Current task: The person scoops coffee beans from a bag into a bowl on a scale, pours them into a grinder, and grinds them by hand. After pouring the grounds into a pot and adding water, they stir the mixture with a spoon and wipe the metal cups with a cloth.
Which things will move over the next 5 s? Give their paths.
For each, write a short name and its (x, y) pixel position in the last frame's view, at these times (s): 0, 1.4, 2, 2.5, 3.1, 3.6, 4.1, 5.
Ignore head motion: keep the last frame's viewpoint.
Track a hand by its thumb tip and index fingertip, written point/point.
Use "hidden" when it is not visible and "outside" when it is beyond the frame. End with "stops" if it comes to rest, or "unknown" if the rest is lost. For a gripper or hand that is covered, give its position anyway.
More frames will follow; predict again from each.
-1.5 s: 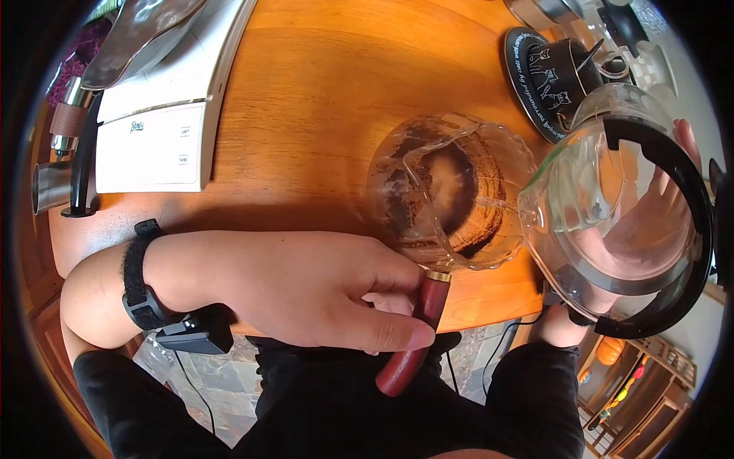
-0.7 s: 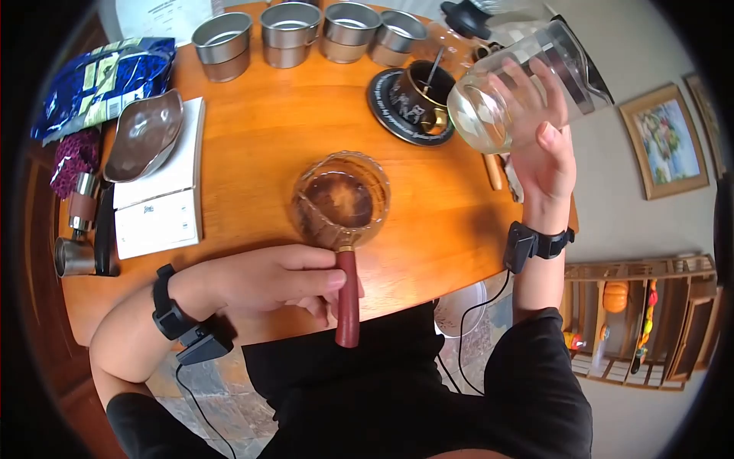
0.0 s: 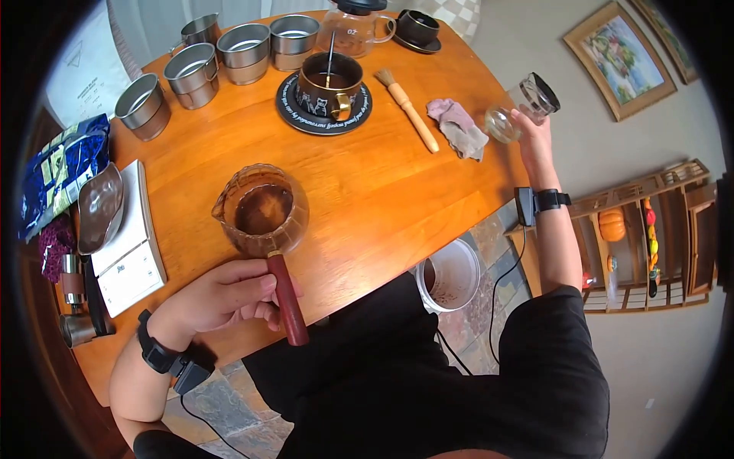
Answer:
ribbed glass pot with red wooden handle: (264, 211) (248, 201) (235, 154) (247, 195) (243, 186) (275, 184) (279, 202) (291, 241)
clear glass carafe with black rim: (520, 109) (487, 102) stops
left hand: (269, 277)/(293, 287) (269, 280)/(292, 273) (241, 234)/(272, 236) (177, 190)/(245, 183) (183, 201)/(244, 185) (190, 200)/(250, 191) (193, 201)/(251, 197) (196, 202)/(255, 200)
right hand: (514, 111)/(528, 100) (310, 268)/(294, 261) (308, 185)/(286, 190) (340, 180)/(304, 168) (358, 95)/(294, 127) (358, 95)/(309, 120) (349, 100)/(302, 136) (346, 113)/(305, 161)

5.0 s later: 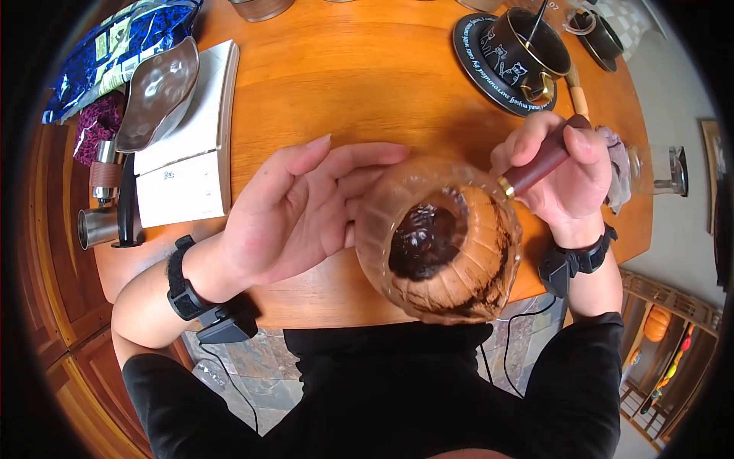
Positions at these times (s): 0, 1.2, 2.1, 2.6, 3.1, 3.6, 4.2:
ribbed glass pot with red wooden handle: (439, 241) (433, 209) (427, 195) (433, 204) (433, 192) (432, 187) (427, 195)
left hand: (317, 130)/(402, 155) (314, 135)/(402, 146) (310, 132)/(402, 144) (317, 134)/(403, 148) (321, 138)/(399, 147) (317, 134)/(399, 144) (324, 143)/(405, 151)
right hand: (583, 122)/(508, 147) (586, 124)/(515, 131) (585, 117)/(516, 130) (581, 115)/(516, 133) (585, 115)/(519, 125) (596, 127)/(529, 122) (559, 99)/(497, 119)

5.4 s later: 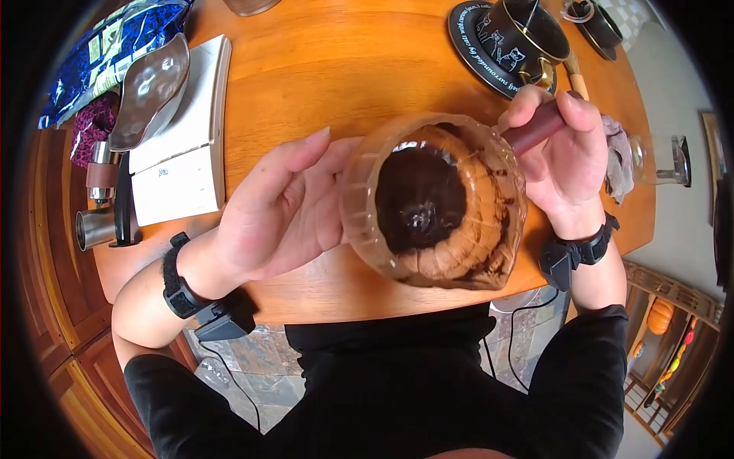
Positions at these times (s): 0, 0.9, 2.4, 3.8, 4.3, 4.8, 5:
ribbed glass pot with red wooden handle: (434, 202) (421, 178) (420, 180) (403, 184) (403, 238) (400, 232) (403, 204)
left hand: (313, 119)/(403, 144) (315, 122)/(403, 131) (304, 113)/(395, 118) (272, 107)/(370, 112) (225, 119)/(372, 137) (223, 131)/(339, 154) (277, 114)/(364, 133)
right hand: (569, 90)/(508, 122) (615, 129)/(524, 111) (595, 112)/(540, 100) (623, 186)/(570, 134) (607, 281)/(598, 215) (609, 277)/(589, 219) (620, 242)/(585, 194)

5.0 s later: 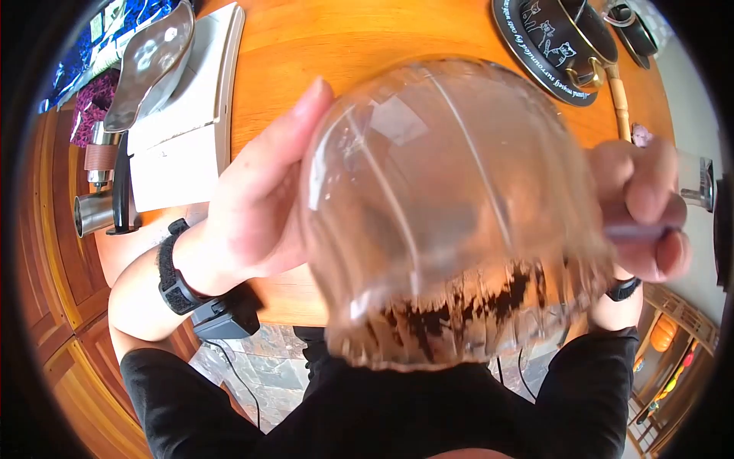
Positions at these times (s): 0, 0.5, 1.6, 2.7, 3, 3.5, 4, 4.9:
ribbed glass pot with red wooden handle: (453, 212) (481, 213) (473, 204) (474, 159) (634, 9) hidden hidden hidden
left hand: (294, 88)/(401, 117) (317, 77)/(430, 97) (326, 87)/(441, 105) (324, 80)/(445, 104) (324, 83)/(444, 123) (322, 97)/(437, 132) (322, 104)/(432, 143) (322, 106)/(435, 156)
right hand: (671, 281)/(647, 224) (667, 125)/(598, 130) (678, 145)/(611, 131) (675, 133)/(610, 113) unknown

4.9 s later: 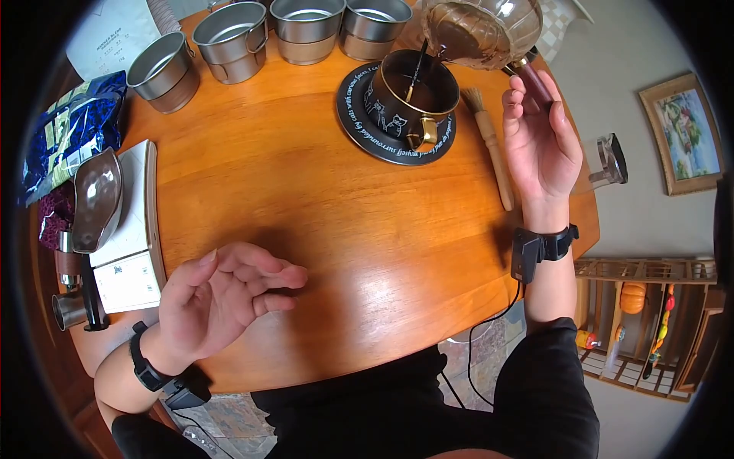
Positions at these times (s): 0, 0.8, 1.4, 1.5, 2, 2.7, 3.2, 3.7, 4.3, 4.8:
ribbed glass pot with red wooden handle: (479, 25) (489, 24) (488, 29) (488, 29) (477, 30) (390, 51) (227, 133) (208, 126) (197, 120) (197, 120)
left hand: (203, 249)/(274, 266) (204, 252)/(275, 268) (204, 254)/(274, 269) (204, 254)/(274, 269) (207, 249)/(249, 297) (220, 251)/(230, 311) (229, 257)/(234, 311) (227, 256)/(233, 312) (219, 258)/(227, 312) (220, 256)/(226, 308)
right hand: (566, 109)/(538, 70) (568, 116)/(544, 72) (567, 121)/(547, 77) (566, 121)/(546, 78) (562, 121)/(541, 82) (545, 65)/(481, 58) (313, 104)/(273, 132) (284, 140)/(264, 154) (412, 183)/(394, 152) (541, 211)/(543, 197)

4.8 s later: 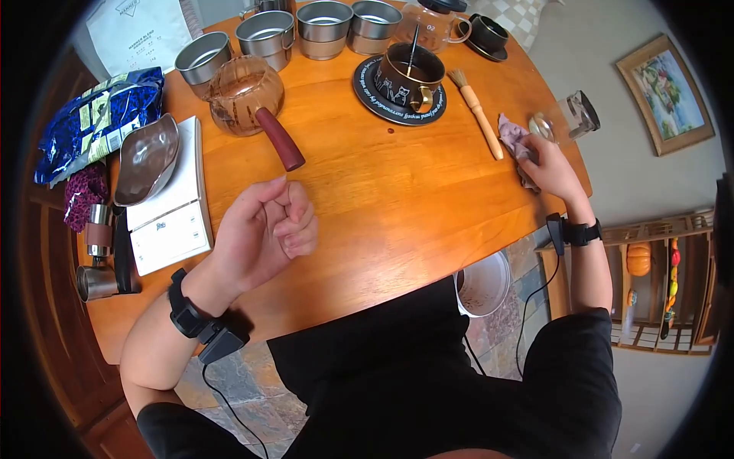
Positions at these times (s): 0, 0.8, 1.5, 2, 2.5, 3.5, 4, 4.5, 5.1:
pale purple-grey cloth: (518, 149) (423, 158) (392, 163) (382, 154) (402, 189) (383, 171) (420, 185) (390, 202) (365, 158)
right hand: (526, 157)/(526, 147) (435, 181)/(428, 146) (419, 175)/(404, 162) (403, 156)/(379, 132) (424, 179)/(407, 168) (407, 177)/(386, 171) (432, 176)/(420, 157) (411, 199)/(380, 172) (370, 147)/(364, 137)

